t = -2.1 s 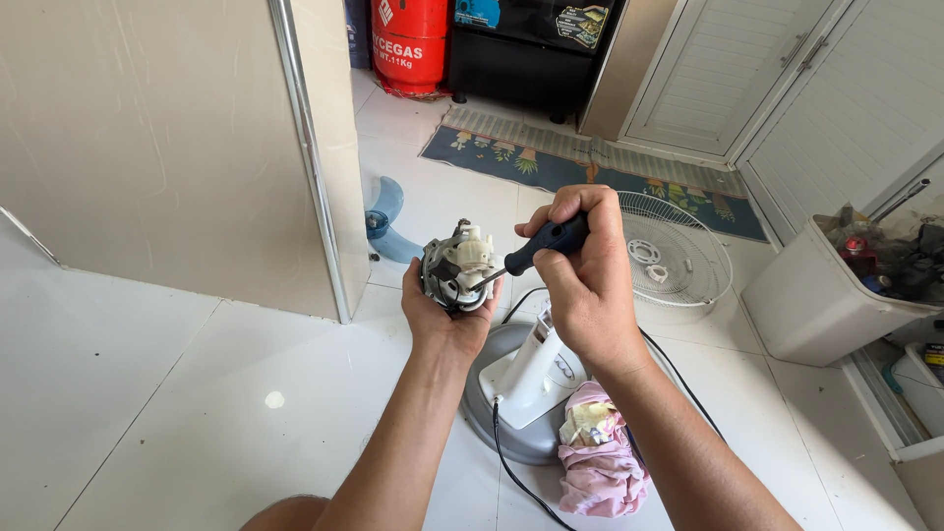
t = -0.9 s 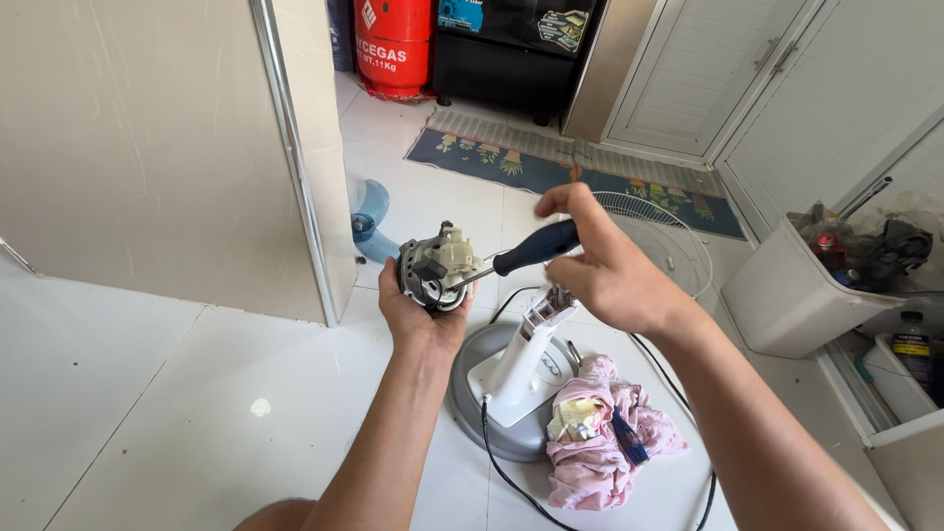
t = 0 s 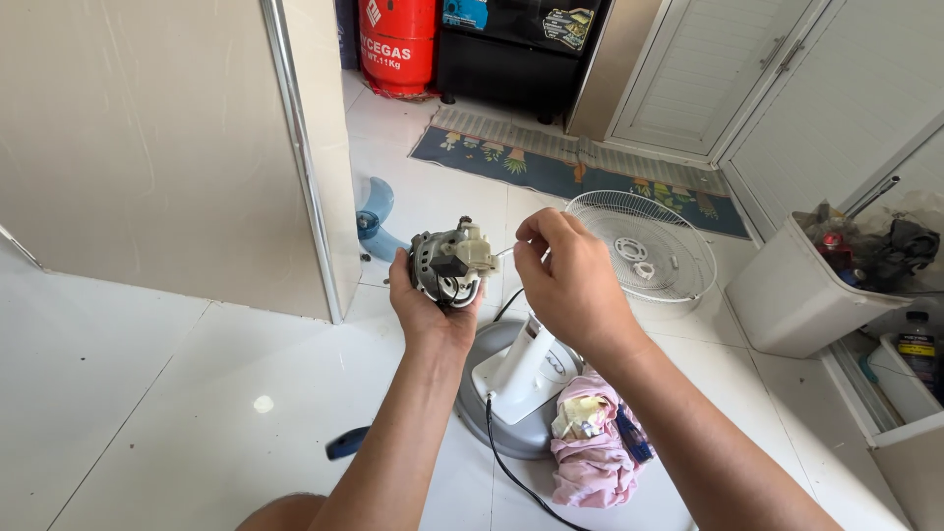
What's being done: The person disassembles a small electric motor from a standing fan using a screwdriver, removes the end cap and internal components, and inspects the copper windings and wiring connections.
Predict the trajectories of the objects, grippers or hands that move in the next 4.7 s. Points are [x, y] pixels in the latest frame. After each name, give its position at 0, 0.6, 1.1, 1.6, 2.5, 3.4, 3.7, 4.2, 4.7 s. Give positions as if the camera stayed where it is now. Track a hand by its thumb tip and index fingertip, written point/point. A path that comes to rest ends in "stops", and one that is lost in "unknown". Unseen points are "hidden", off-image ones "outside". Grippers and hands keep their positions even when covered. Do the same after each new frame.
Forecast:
metal fan motor with copper windings: [437, 265] [432, 255] [435, 251] [436, 252] [460, 262] [463, 266] [464, 272] [477, 278] [474, 279]
round metal motor end cap: [445, 270] [451, 258] [449, 255] [451, 255] [475, 272] [476, 276] [478, 283] [491, 294] [488, 290]
white plastic gearbox with black capacitor: [470, 252] [500, 263] [522, 288] [530, 316] [529, 344] [516, 357] [516, 367] [523, 361] [517, 366]
left hand: [399, 253]/[431, 237] [399, 237]/[427, 232] [386, 238]/[431, 224] [387, 238]/[437, 222] [413, 244]/[472, 235] [416, 249]/[472, 238] [423, 252]/[475, 244] [443, 257]/[484, 255] [437, 257]/[480, 251]
right hand: [521, 245]/[527, 237] [490, 252]/[512, 261] [515, 291]/[530, 278] [524, 337]/[547, 304] [588, 333]/[534, 308] [556, 339]/[518, 325] [559, 354]/[520, 333] [561, 351]/[529, 333] [557, 367]/[518, 336]

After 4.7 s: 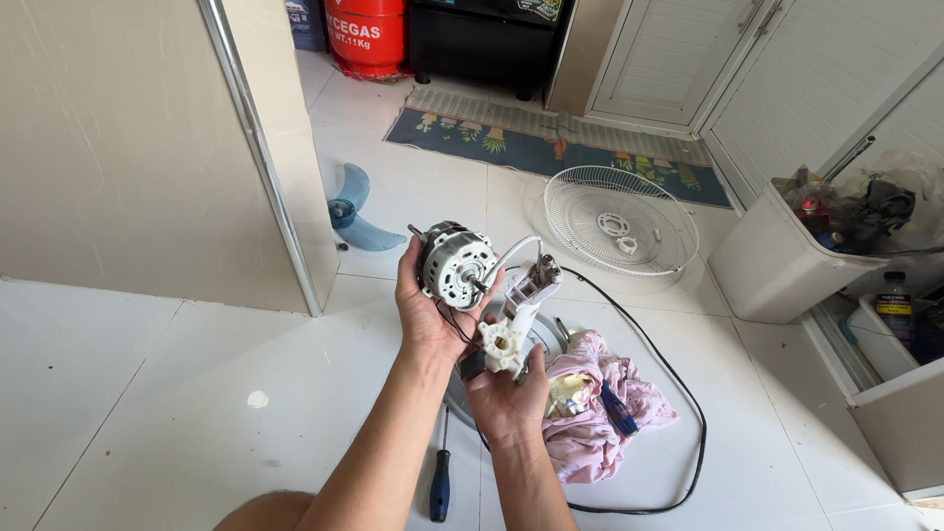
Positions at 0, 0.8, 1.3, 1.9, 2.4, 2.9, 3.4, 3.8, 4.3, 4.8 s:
metal fan motor with copper windings: [450, 261] [426, 254] [426, 257] [458, 259] [430, 222] [410, 246] [418, 228] [427, 237] [459, 234] [492, 251]
round metal motor end cap: [465, 271] [441, 263] [441, 265] [473, 270] [460, 227] [444, 250] [452, 237] [461, 242] [497, 241] [529, 259]
white plastic gearbox with black capacitor: [500, 347] [456, 356] [453, 354] [481, 365] [445, 326] [398, 353] [400, 327] [406, 327] [446, 346] [504, 355]
left hand: [410, 240]/[455, 233] [381, 236]/[433, 226] [383, 239]/[426, 230] [411, 237]/[470, 230] [395, 208]/[447, 216] [207, 315]/[215, 320] [111, 439]/[114, 418] [284, 376]/[291, 372] [425, 259]/[456, 242] [498, 243]/[524, 244]
right hand: [540, 346]/[500, 317] [404, 423]/[403, 442] [390, 365]/[379, 364] [496, 311]/[528, 285] [423, 252]/[476, 202] [420, 272]/[460, 228] [424, 254]/[465, 210] [436, 265]/[473, 217] [470, 274]/[513, 207] [523, 317]/[549, 244]

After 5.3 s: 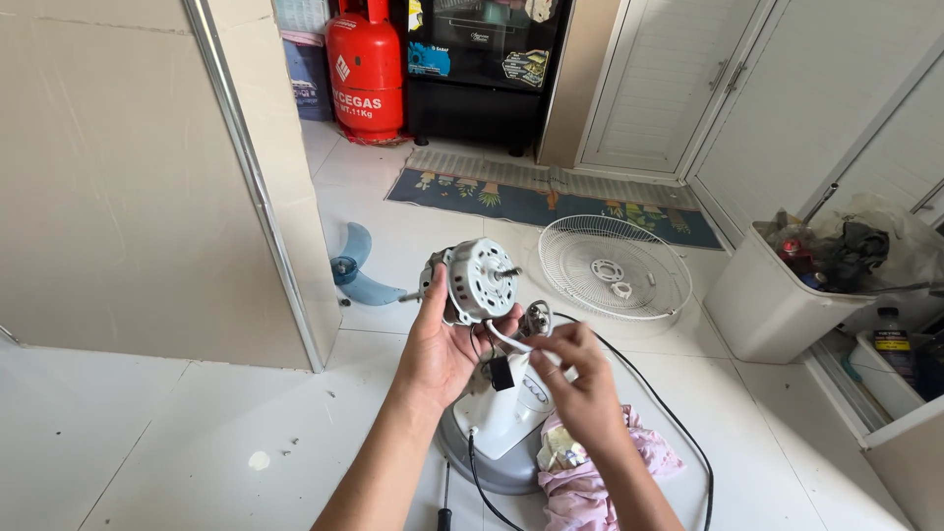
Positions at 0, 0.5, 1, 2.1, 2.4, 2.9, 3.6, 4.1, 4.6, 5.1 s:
metal fan motor with copper windings: [460, 280] [501, 300] [510, 302] [477, 301] [473, 301] [470, 306] [481, 318] [486, 319] [514, 332] [508, 330]
round metal motor end cap: [487, 277] [536, 310] [577, 332] [603, 367] [606, 368] [605, 375] [607, 384] [610, 386] [632, 384] [592, 390]
white plastic gearbox with black capacitor: [493, 375] [500, 401] [502, 406] [503, 395] [503, 404] [502, 406] [496, 421] [498, 420] stops
left hand: [433, 269]/[489, 271] [515, 313]/[518, 279] [523, 318]/[516, 277] [425, 287]/[508, 286] [422, 286]/[510, 286] [419, 290]/[514, 290] [431, 294]/[517, 295] [437, 295]/[521, 297] [485, 322]/[531, 312] [475, 311]/[525, 309]
right hand: [530, 358]/[528, 342] [502, 354]/[532, 271] [541, 371]/[571, 288] [672, 400]/[602, 343] [672, 407]/[603, 348] [672, 413]/[600, 355] [667, 405]/[598, 360] [669, 407]/[597, 363] [663, 402]/[651, 383] [574, 414]/[605, 376]

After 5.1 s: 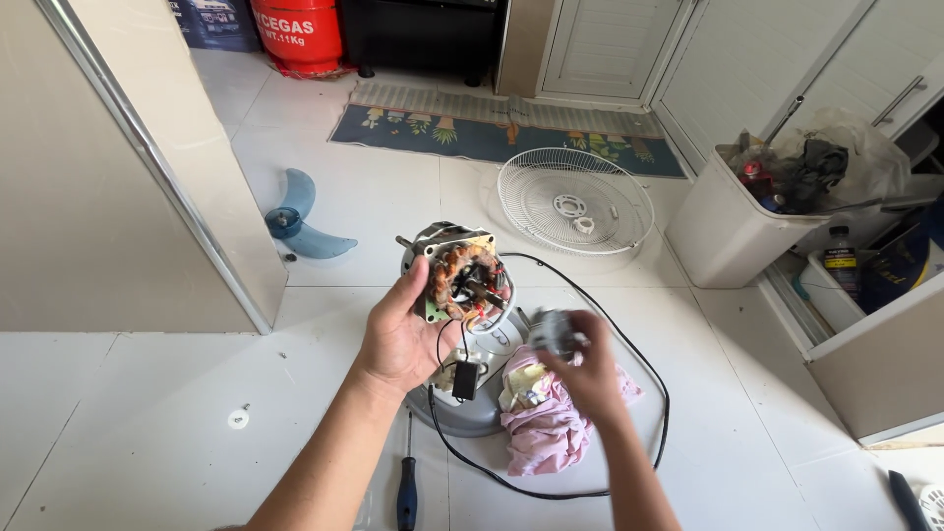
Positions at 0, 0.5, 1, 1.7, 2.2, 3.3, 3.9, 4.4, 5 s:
metal fan motor with copper windings: [459, 276] [442, 271] [427, 285] [409, 285] [399, 255] [402, 243] [399, 240] [399, 241] [413, 245]
round metal motor end cap: [555, 333] [489, 358] stops
white plastic gearbox with black capacitor: [459, 379] [438, 389] [443, 386] [428, 405] [430, 400] hidden hidden hidden [453, 356]
left hand: [418, 257]/[478, 251] [381, 255]/[468, 241] [348, 272]/[478, 242] [333, 245]/[476, 262] [330, 227]/[457, 231] [314, 231]/[452, 213] [315, 232]/[451, 211] [312, 230]/[452, 210] [323, 231]/[448, 207]
right hand: [540, 354]/[572, 313] [524, 309]/[528, 306] [475, 323]/[482, 304] [443, 343]/[456, 313] [445, 297]/[447, 265] [425, 331]/[432, 309] [426, 326]/[419, 286] [431, 328]/[421, 299] [453, 312]/[454, 308]

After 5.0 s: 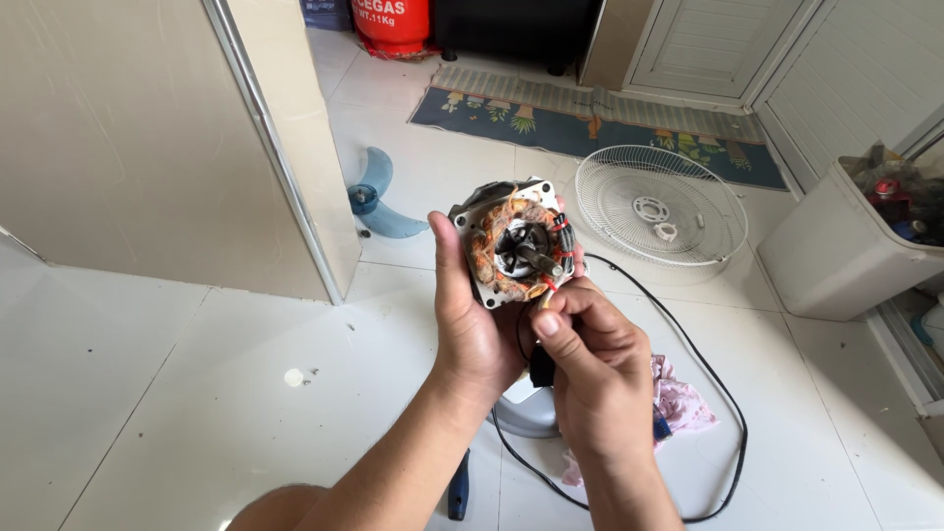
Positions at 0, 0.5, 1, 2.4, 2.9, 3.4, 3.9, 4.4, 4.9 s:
metal fan motor with copper windings: [510, 243] [524, 247] [507, 245] [512, 238] [512, 239] [525, 258] [537, 269] [554, 287] [547, 279]
white plastic gearbox with black capacitor: [541, 367] [543, 369] [553, 387] [527, 366] [514, 364] [516, 368] [521, 380] [545, 386] [539, 380]
screwdriver with blue handle: [659, 423] [659, 423] [659, 423] [659, 423] [659, 423] [659, 423] [644, 410] [636, 408] [636, 401]
left hand: [421, 220]/[552, 206] [429, 227]/[549, 221] [412, 225]/[562, 207] [429, 225]/[522, 201] [438, 227]/[530, 206] [506, 234]/[550, 239] [519, 248]/[552, 257] [542, 268]/[560, 267] [527, 256]/[556, 257]
right hand: [542, 318]/[543, 314] [562, 321]/[558, 311] [532, 341]/[542, 324] [549, 322]/[562, 304] [551, 319]/[572, 295] [667, 295]/[659, 301] [637, 392]/[643, 388] [724, 355]/[726, 354] [621, 419]/[635, 393]

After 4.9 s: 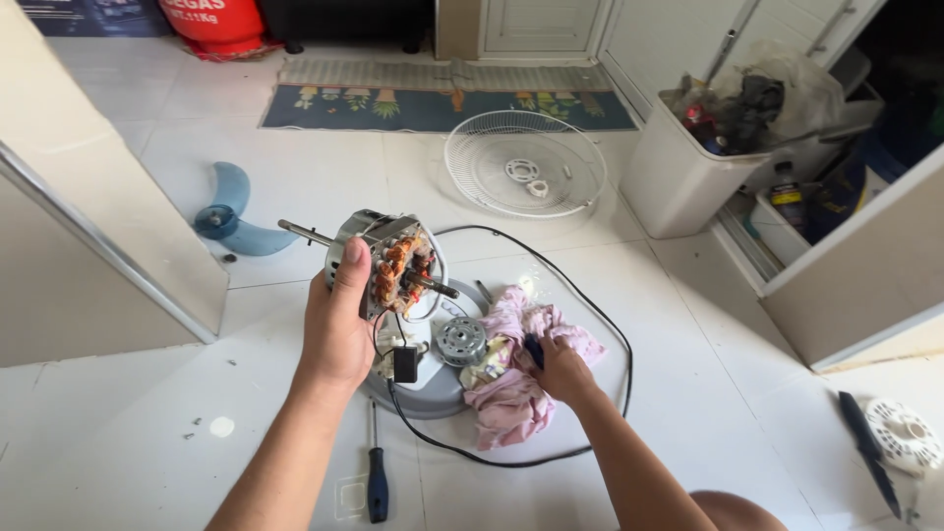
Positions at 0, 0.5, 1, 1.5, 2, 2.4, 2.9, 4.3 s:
metal fan motor with copper windings: [386, 263] [368, 259] [354, 258] [348, 253] [338, 249] [351, 248] [354, 247] [370, 261]
round metal motor end cap: [462, 339] [462, 339] [462, 339] [435, 300] [430, 311] stops
white plastic gearbox with black capacitor: [400, 363] [389, 364] [380, 358] [366, 350] [366, 353] [380, 357] [378, 356] [388, 364]
screwdriver with blue handle: [535, 351] [598, 342] [603, 360] stops
crumpled pink and yellow cloth: [519, 369] [519, 369] [519, 369] [519, 369] [520, 373] [620, 281] [658, 319] [501, 441]
left hand: [352, 244]/[396, 238] [326, 238]/[374, 229] [318, 238]/[368, 231] [312, 233]/[365, 225] [289, 227]/[352, 213] [295, 218]/[363, 209] [297, 218]/[360, 206] [323, 232]/[377, 226]
right hand: [531, 371]/[539, 343] [597, 361]/[610, 338] [459, 362]/[466, 304] [431, 318]/[442, 284] [543, 327]/[544, 315] [732, 247]/[672, 201] [765, 251]/[725, 222] [597, 330]/[566, 365]

